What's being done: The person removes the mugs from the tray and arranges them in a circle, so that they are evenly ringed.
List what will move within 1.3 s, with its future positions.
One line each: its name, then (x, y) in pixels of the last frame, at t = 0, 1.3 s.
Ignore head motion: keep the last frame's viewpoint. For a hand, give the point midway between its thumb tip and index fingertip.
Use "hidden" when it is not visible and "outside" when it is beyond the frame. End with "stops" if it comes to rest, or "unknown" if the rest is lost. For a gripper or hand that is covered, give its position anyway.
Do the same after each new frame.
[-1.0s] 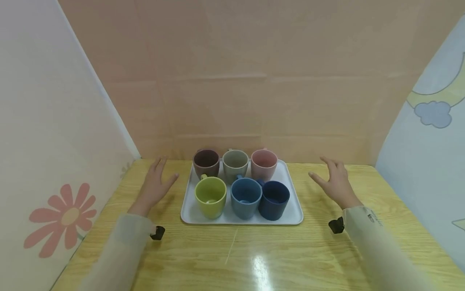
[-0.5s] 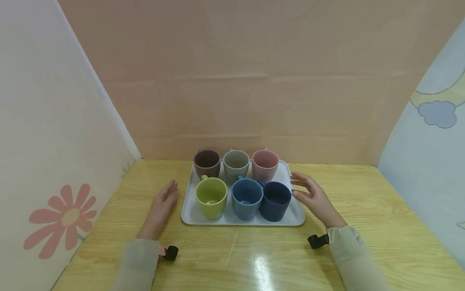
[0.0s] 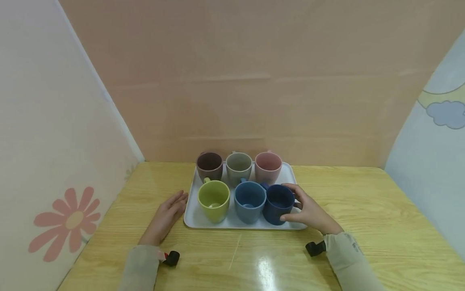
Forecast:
navy blue mug: (279, 204) (304, 189)
right hand: (286, 202) (313, 185)

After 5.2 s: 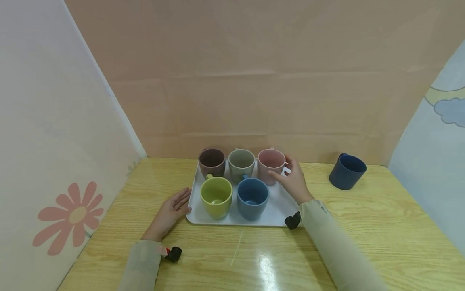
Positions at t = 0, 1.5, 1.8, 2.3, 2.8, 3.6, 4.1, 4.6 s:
pink mug: (271, 166) (279, 172) (289, 174) (310, 175) (319, 176) (324, 177) (327, 175) (327, 175)
right hand: (281, 163) (288, 167) (299, 167) (322, 168) (332, 170) (338, 171) (340, 171) (344, 164)

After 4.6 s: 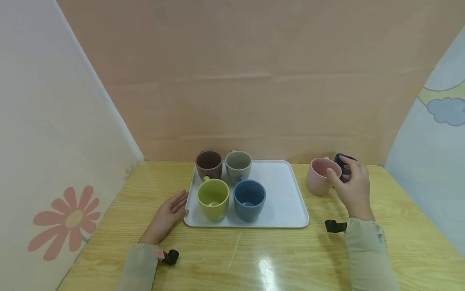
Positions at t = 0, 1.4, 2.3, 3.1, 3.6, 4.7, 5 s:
light blue mug: (249, 200) (249, 199) (249, 199) (261, 197) (300, 194) (379, 188) (375, 188)
right hand: (339, 164) (259, 196) (256, 196) (271, 192) (313, 190) (398, 182) (389, 184)

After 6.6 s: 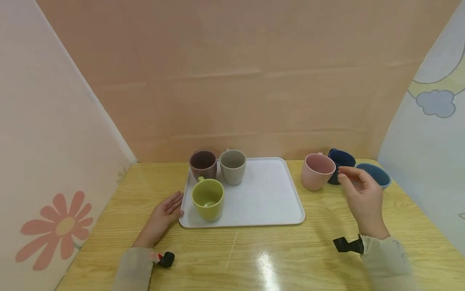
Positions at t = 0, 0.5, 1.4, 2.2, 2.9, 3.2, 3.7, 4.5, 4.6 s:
yellow-green mug: (208, 200) (208, 200) (209, 200) (222, 202) (268, 195) (287, 194) (317, 195) (322, 197) (321, 197)
right hand: (345, 173) (262, 193) (211, 198) (226, 201) (277, 193) (299, 191) (330, 192) (336, 193) (336, 194)

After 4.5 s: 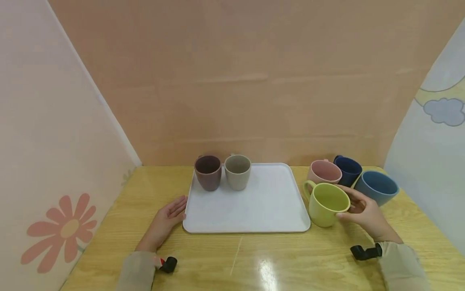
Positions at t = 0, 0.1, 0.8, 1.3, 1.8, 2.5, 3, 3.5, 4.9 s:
grey-beige mug: (238, 172) (238, 172) (238, 172) (238, 172) (238, 172) (238, 172) (238, 172) (238, 171) (249, 186)
right hand: (343, 201) (343, 201) (341, 199) (347, 189) (343, 183) (267, 179) (250, 168) (242, 167) (255, 181)

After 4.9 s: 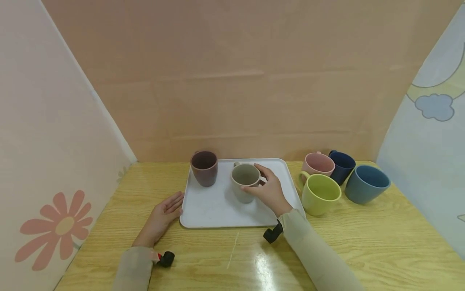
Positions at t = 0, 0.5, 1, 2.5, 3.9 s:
grey-beige mug: (246, 182) (255, 192) (289, 199) (376, 210) (375, 208)
right hand: (251, 176) (262, 187) (301, 191) (396, 202) (397, 205)

